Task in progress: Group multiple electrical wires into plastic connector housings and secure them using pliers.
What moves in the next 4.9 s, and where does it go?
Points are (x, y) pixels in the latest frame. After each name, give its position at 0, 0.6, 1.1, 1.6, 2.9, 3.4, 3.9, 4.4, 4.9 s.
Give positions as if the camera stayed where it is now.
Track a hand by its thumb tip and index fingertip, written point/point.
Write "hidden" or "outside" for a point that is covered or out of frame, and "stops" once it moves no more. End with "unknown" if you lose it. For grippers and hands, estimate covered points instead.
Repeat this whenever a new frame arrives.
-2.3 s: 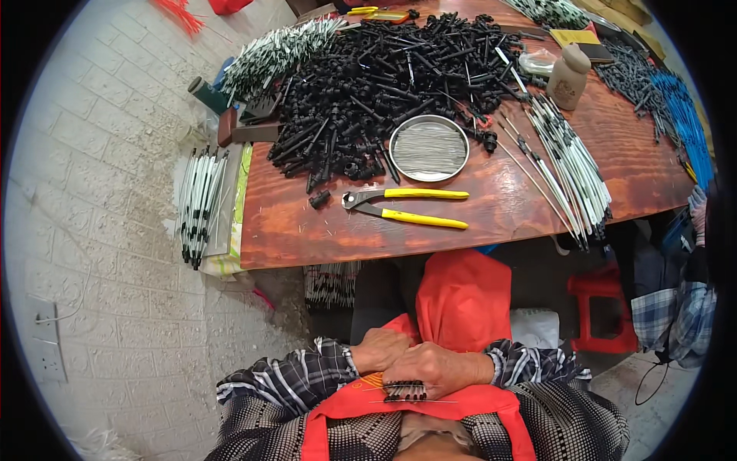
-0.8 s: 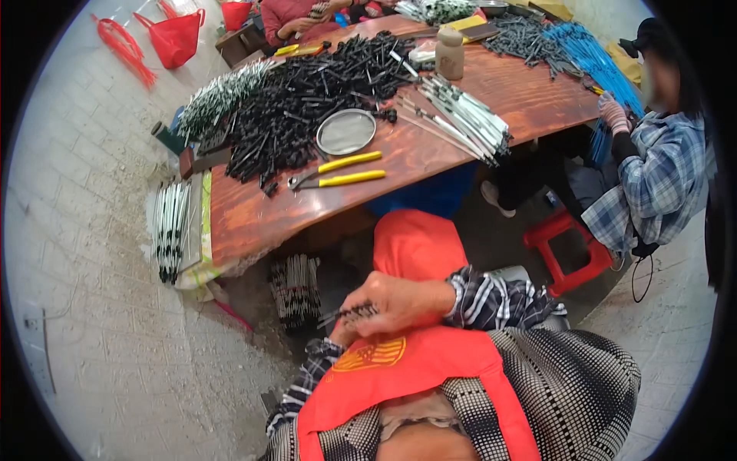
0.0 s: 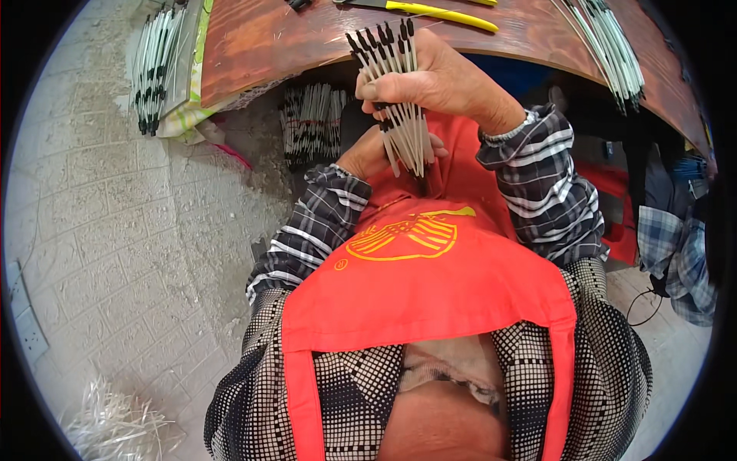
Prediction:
bundle of white black-tipped ribs: (395, 101) (403, 77) (412, 92) (420, 90) (415, 94) (405, 100) (410, 114) (417, 124) (420, 133)
left hand: (413, 119)/(437, 140) (348, 65)/(365, 52) (339, 35)/(345, 24) (347, 28)/(350, 28) (378, 54)/(371, 37) (301, 80)/(313, 65) outside outside outside
right hand: (373, 89)/(372, 96) (379, 66)/(373, 66) (378, 86)/(376, 84) (386, 83)/(379, 80) (386, 79)/(393, 88) (385, 104)/(381, 98) (383, 122)/(390, 126) (392, 134)/(397, 118) (396, 143)/(402, 133)

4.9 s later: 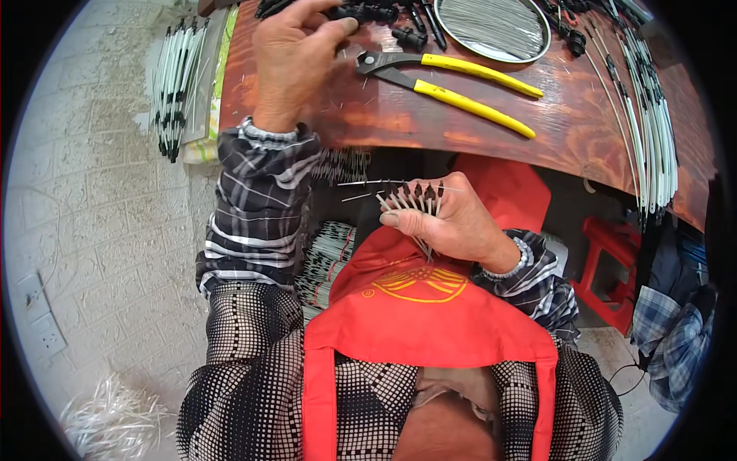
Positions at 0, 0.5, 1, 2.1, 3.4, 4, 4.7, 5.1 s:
bundle of white black-tipped ribs: (415, 212) (410, 208) (401, 209) (414, 221) (412, 223) (404, 257) (383, 252) (394, 225)
black plastic connector hub: (313, 71) (309, 80) (330, 55) (316, 35) (285, 33) (308, 203) (320, 190) (333, 160)
left hand: (350, 23)/(341, 4) (320, 88)/(313, 67) (347, 58)/(340, 35) (340, 27)/(327, 16) (288, 38)/(284, 28) (304, 207)/(294, 168) (282, 177)/(302, 150) (302, 148)/(324, 121)
right hand: (392, 223)/(400, 209) (389, 205)/(407, 216) (376, 219)/(385, 213) (384, 217)/(411, 226) (383, 215)/(410, 224) (370, 246)/(387, 249) (356, 244)/(364, 242) (369, 213)/(371, 211)

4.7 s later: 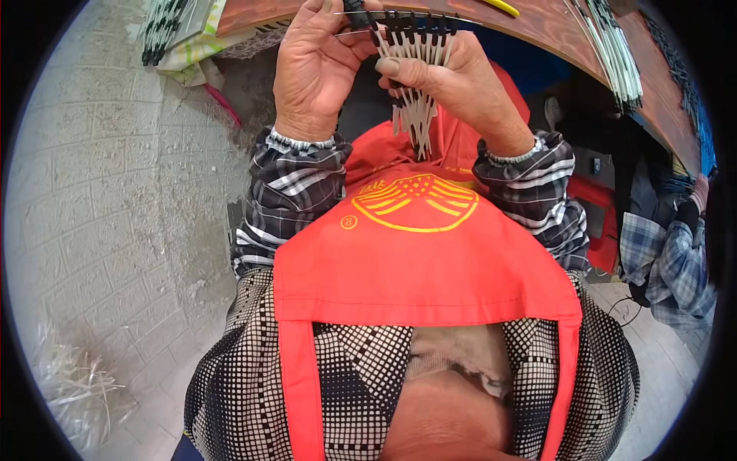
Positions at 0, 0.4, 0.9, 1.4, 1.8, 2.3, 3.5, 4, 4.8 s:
bundle of white black-tipped ribs: (415, 81) (425, 57) (435, 64) (437, 63) (434, 60) (431, 68) stops
black plastic connector hub: (357, 14) (365, 5) outside outside outside (368, 4) outside stops
right hand: (387, 70)/(392, 74) (401, 43)/(400, 47) (409, 56)/(407, 58) (408, 58)/(421, 68) (404, 51)/(414, 61) (398, 53)/(405, 65) (387, 58)/(385, 59) (391, 54)/(388, 58) (392, 53)/(392, 57)

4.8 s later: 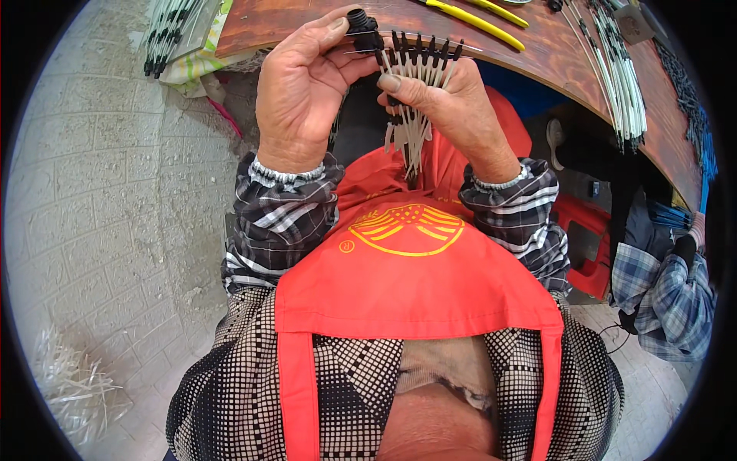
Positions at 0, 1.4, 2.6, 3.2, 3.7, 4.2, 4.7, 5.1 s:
bundle of white black-tipped ribs: (415, 98) (412, 110) (424, 110) (428, 117) (422, 104) stops
black plastic connector hub: (364, 31) (372, 38) (386, 43) (386, 38) (376, 24) (379, 25) (382, 29) (387, 30)
left hand: (314, 27)/(344, 8) (353, 19)/(372, 15) (400, 60)/(387, 24) (389, 43)/(378, 17) (382, 35)/(365, 9) (376, 32)/(368, 13) stops
right hand: (385, 83)/(386, 86) (384, 93)/(391, 101) (398, 95)/(398, 100) (398, 93)/(398, 94) (403, 68)/(397, 75) (406, 67)/(403, 75) (403, 70)/(406, 85) (403, 70)/(404, 84)

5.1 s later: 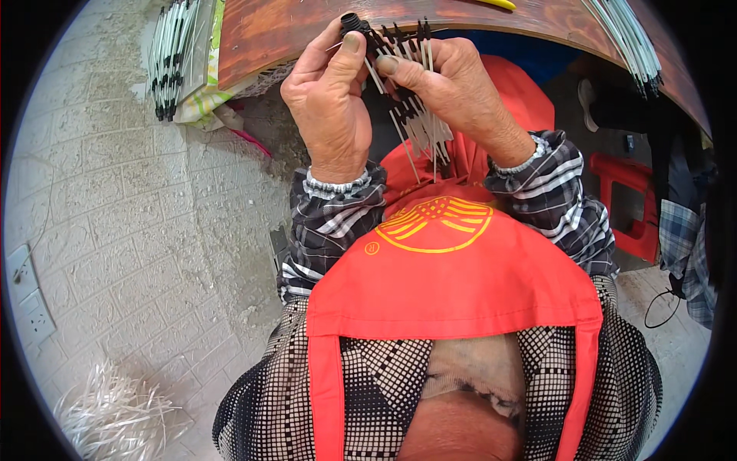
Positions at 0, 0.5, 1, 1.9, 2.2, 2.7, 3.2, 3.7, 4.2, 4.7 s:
bundle of white black-tipped ribs: (412, 99) (406, 100) (390, 106) (382, 101) (380, 101) (375, 107) (375, 112) (376, 114) (371, 103) (400, 79)
black plastic connector hub: (357, 31) (336, 35) (313, 47) (309, 45) (311, 45) (295, 56) (300, 65) (307, 73) (311, 50) outside
left hand: (348, 38)/(340, 19) (326, 46)/(328, 21) (289, 64)/(296, 35) (276, 61)/(299, 24) (280, 56)/(311, 20) (260, 72)/(273, 37) (263, 82)/(282, 43) (263, 89)/(296, 47) (272, 62)/(274, 20) (295, 0)/outside
right hand: (386, 65)/(394, 78) (369, 74)/(375, 84) (351, 77)/(349, 81) (346, 74)/(348, 82) (348, 73)/(349, 82) (341, 79)/(335, 75) (346, 79)/(346, 88) (346, 88)/(349, 96) (346, 72)/(349, 86) (371, 30)/(385, 61)

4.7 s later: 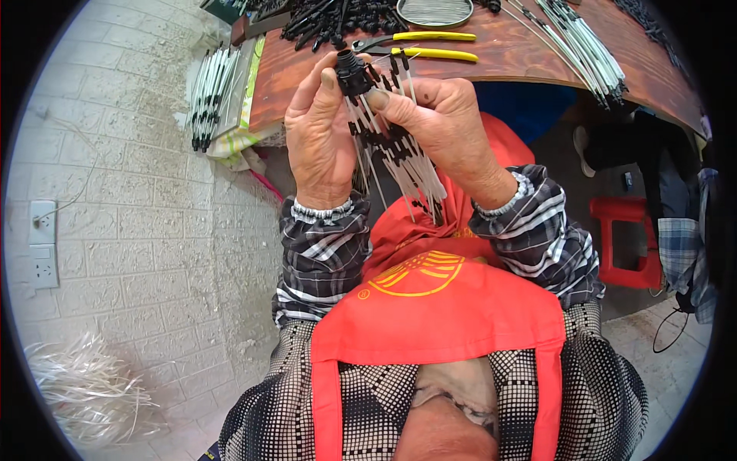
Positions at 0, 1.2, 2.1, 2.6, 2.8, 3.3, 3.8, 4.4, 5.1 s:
bundle of white black-tipped ribs: (394, 138) (368, 140) (360, 144) (354, 150) (353, 151) (367, 161) (366, 162) (357, 157) (365, 154)
black plastic connector hub: (352, 73) (320, 88) (320, 98) (313, 102) (313, 103) (317, 110) (320, 112) (329, 113) (341, 105)
left hand: (324, 74)/(338, 51) (300, 89)/(315, 75) (313, 97)/(327, 81) (305, 101)/(321, 88) (308, 102)/(320, 89) (302, 108)/(321, 93) (305, 111)/(324, 94) (309, 111)/(341, 92) (318, 103)/(348, 86)
right hand: (375, 100)/(386, 124) (357, 112)/(370, 123) (349, 122)/(362, 131) (347, 127)/(357, 127) (347, 127)/(362, 128) (347, 129)/(360, 134) (351, 130)/(364, 134) (360, 138)/(374, 145) (368, 141)/(378, 147)

